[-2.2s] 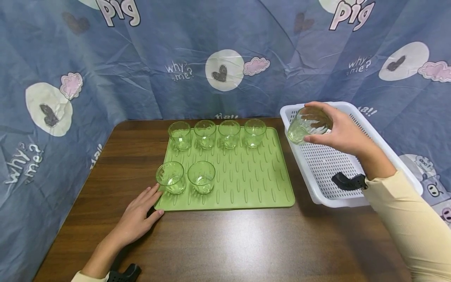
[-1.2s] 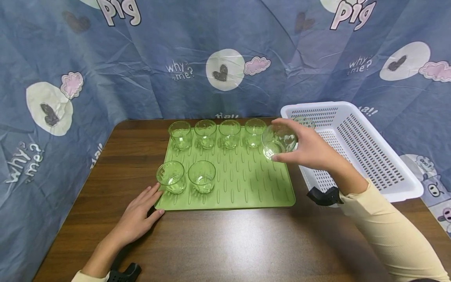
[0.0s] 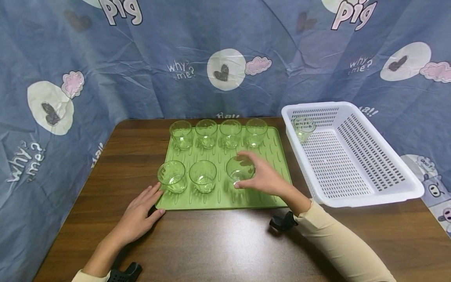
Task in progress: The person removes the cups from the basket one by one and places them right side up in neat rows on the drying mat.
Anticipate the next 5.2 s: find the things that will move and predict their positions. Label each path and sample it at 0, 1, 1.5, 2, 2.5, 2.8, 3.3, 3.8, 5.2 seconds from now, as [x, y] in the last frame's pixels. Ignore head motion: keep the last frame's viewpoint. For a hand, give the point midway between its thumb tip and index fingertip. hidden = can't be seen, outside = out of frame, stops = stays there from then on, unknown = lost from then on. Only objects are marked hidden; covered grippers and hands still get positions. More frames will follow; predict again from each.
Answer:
clear green glass cup: [240, 172] [234, 177] stops
right hand: [229, 169] [223, 173] [223, 173] [222, 172] [221, 172] [222, 170] [223, 168] [227, 165] [299, 120]

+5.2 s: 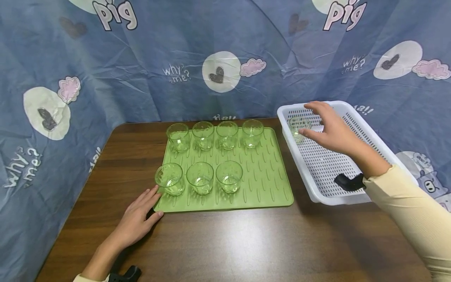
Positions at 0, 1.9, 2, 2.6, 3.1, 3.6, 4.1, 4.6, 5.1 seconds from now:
clear green glass cup: [300, 130] [300, 130] [300, 130] [299, 127] [298, 128] [299, 127] [306, 114] [313, 110] [307, 110]
right hand: [294, 119] [291, 123] [290, 123] [288, 123] [288, 123] [289, 122] [297, 107] [303, 104] [294, 107]

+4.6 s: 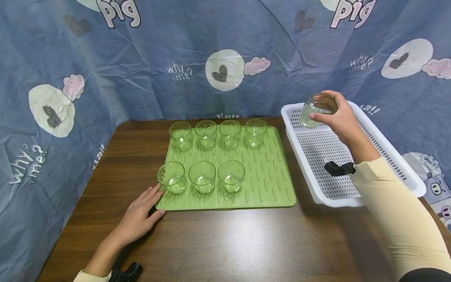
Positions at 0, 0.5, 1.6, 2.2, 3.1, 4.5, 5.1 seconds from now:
clear green glass cup: [317, 110] [311, 111] [279, 133] [271, 149] [264, 174] stops
right hand: [307, 104] [298, 107] [265, 130] [259, 147] [251, 171] [255, 168] [257, 173]

